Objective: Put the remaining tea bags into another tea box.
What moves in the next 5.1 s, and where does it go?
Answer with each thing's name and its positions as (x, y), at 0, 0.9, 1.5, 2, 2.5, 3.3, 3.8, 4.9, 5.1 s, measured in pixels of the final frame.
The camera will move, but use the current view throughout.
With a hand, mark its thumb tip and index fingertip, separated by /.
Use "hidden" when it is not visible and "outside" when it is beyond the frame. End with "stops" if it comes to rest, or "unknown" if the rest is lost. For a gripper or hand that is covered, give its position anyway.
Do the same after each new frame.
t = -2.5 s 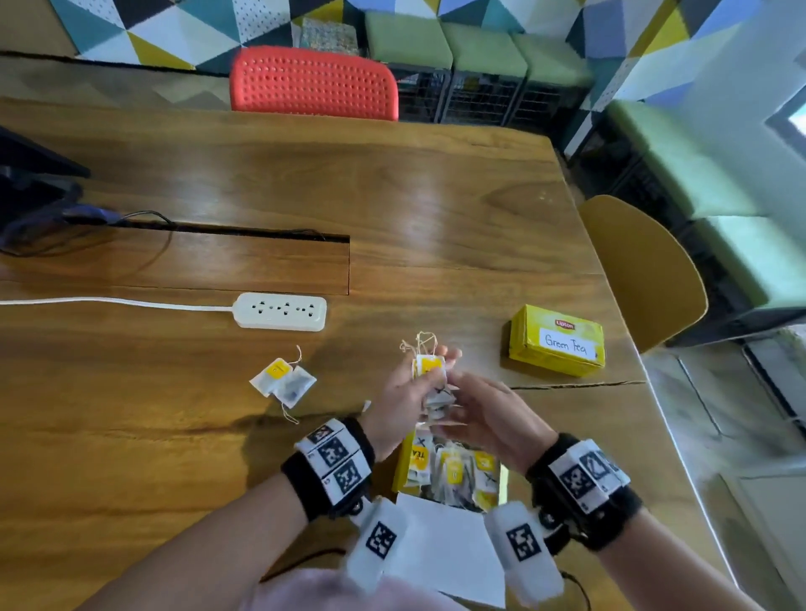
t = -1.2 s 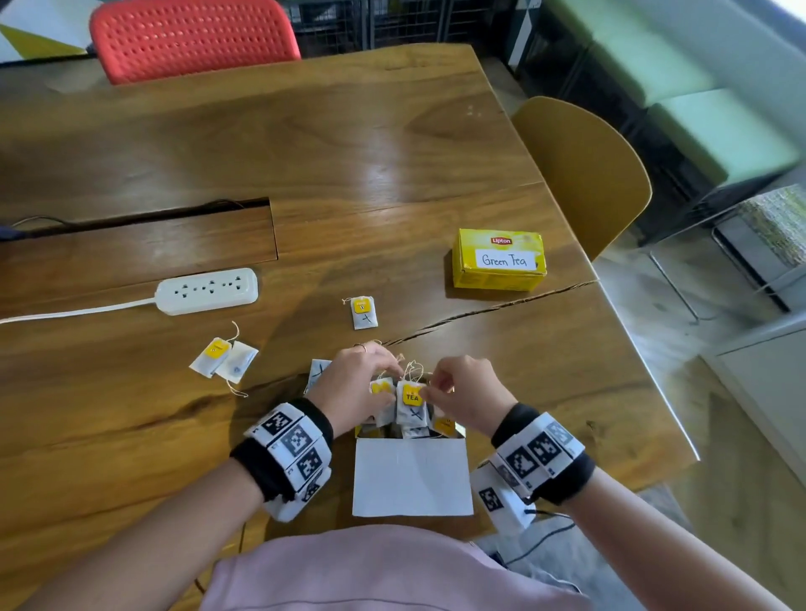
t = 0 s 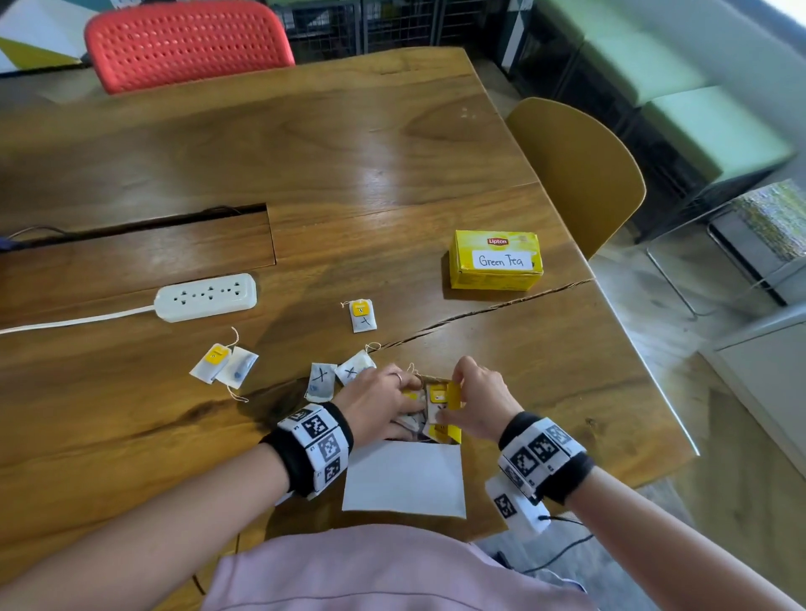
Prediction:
bunch of tea bags: (428, 408) (440, 403) (423, 418) (404, 419) stops
tea bag marked X: (321, 382) (321, 382) (321, 382) (321, 382) (319, 386) (302, 363) hidden hidden hidden
tea bag marked X: (355, 368) (355, 368) (355, 368) (355, 368) (352, 372) (338, 352) (304, 355) (256, 372) hidden
X-marked tea bag with yellow tag: (363, 315) (363, 315) (363, 315) (363, 315) (363, 315) (363, 315) hidden (297, 357) (261, 375)
left hand: (420, 429)/(430, 398) (421, 433)/(432, 406) (415, 424)/(418, 418) (312, 368)/(311, 352) (328, 383)/(317, 377) (309, 356)/(301, 340) (298, 333)/(310, 328) (253, 340)/(277, 339) (229, 340)/(281, 344)
right hand: (436, 414)/(456, 382) (464, 394)/(469, 375) (433, 408)/(439, 405) (409, 344)/(400, 343) (371, 367)/(361, 353) (354, 338)/(345, 340) (312, 340)/(315, 342) (298, 348)/(297, 342) (261, 361)/(263, 351)

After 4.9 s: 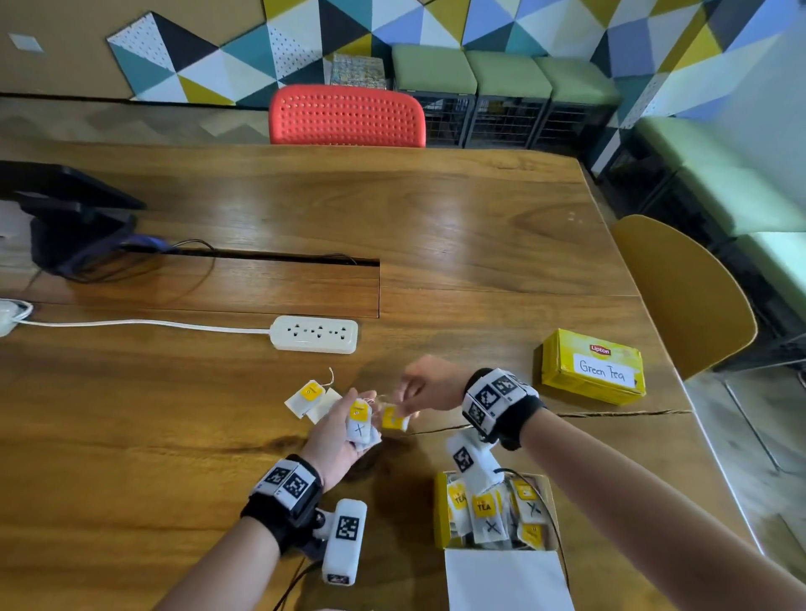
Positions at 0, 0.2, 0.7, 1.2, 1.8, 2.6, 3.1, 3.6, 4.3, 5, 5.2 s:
X-marked tea bag with yellow tag: (394, 418) (359, 427) (316, 444) (273, 443) hidden hidden hidden hidden hidden hidden hidden
white tea bag: (325, 406) (325, 406) (325, 406) (329, 409) (274, 425) (268, 425) hidden hidden hidden hidden hidden
tea bag with yellow tag: (305, 398) (305, 398) (305, 398) (305, 398) (301, 397) (314, 417) (319, 407) hidden hidden hidden hidden
left hand: (358, 390)/(379, 395) (341, 386)/(381, 401) (309, 414)/(327, 419) (273, 408)/(282, 414) (269, 396)/(274, 392) (263, 395)/(270, 389) (319, 406)/(332, 400) (426, 437)/(450, 425) (524, 534)/(537, 489) (511, 542)/(506, 532) (514, 543)/(514, 527)
right hand: (399, 409)/(398, 403) (363, 413)/(368, 405) (327, 411)/(327, 404) (330, 392)/(338, 387) (320, 377)/(310, 378) (317, 406)/(319, 397) (318, 385)/(323, 374) (481, 440)/(490, 435) (557, 538)/(556, 523) (527, 543)/(532, 534) (523, 556)/(529, 522)

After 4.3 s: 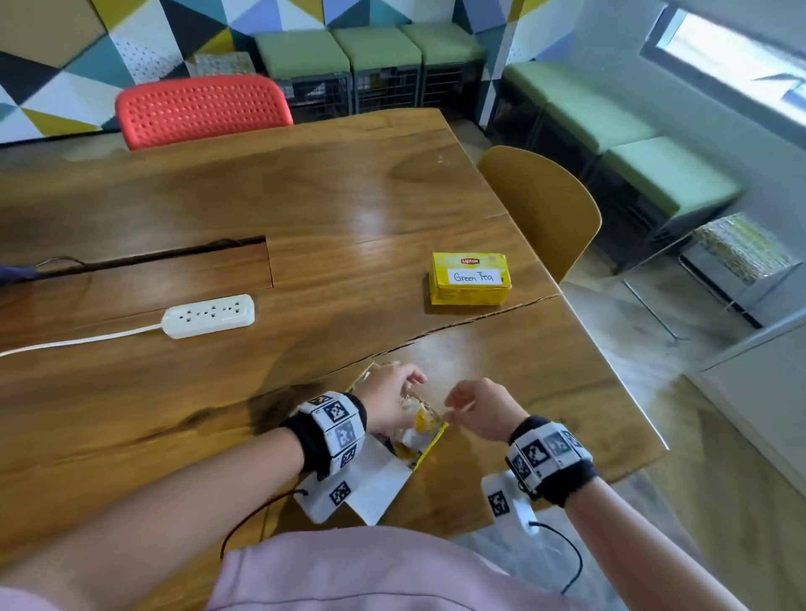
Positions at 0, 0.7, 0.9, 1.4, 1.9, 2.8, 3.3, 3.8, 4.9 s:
left hand: (415, 416)/(423, 380) (409, 429)/(405, 423) (412, 428)/(410, 416) (413, 426)/(415, 418) (403, 454)/(406, 412) (390, 415)/(408, 399) (339, 408)/(328, 388) (346, 397)/(325, 370) (369, 454)/(366, 401)
right hand: (445, 412)/(446, 404) (424, 426)/(429, 419) (422, 436)/(427, 411) (426, 429)/(422, 418) (414, 444)/(426, 417) (415, 431)/(421, 417) (441, 407)/(440, 398) (423, 461)/(433, 452) (427, 370)/(422, 380)

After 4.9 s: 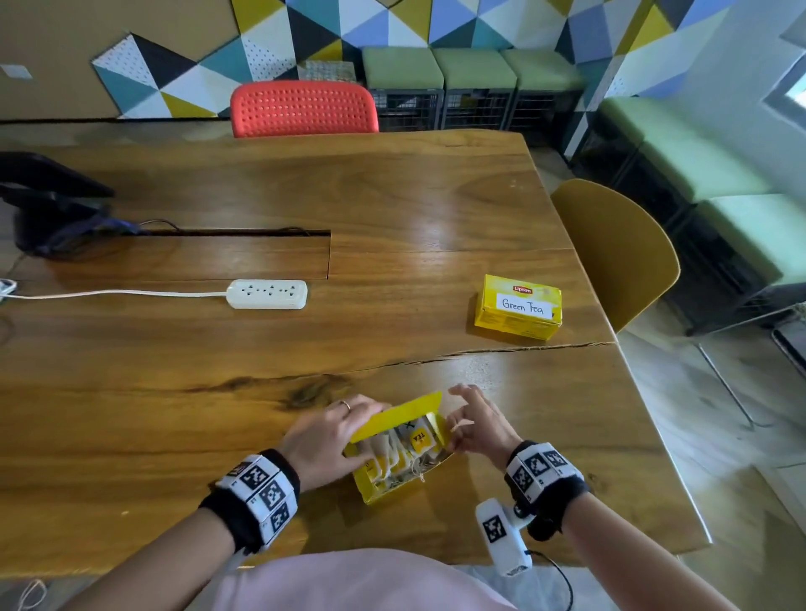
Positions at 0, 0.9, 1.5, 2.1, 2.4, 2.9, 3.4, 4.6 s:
yellow Black Tea box: (399, 447) (388, 441) (384, 439) (384, 441) (383, 443) (384, 442) (385, 436) (380, 432)
left hand: (379, 456)/(388, 404) (373, 482)/(385, 433) (378, 446)/(384, 407) (373, 487)/(383, 428) (374, 499)/(380, 423) (368, 504)/(392, 450) (368, 480)/(387, 438) (371, 486)/(390, 466)
right hand: (454, 388)/(447, 397) (424, 462)/(419, 438) (408, 493)/(386, 478) (443, 429)/(449, 425) (431, 449)/(417, 428) (420, 450)/(412, 431) (421, 450)/(418, 413) (411, 478)/(396, 403)

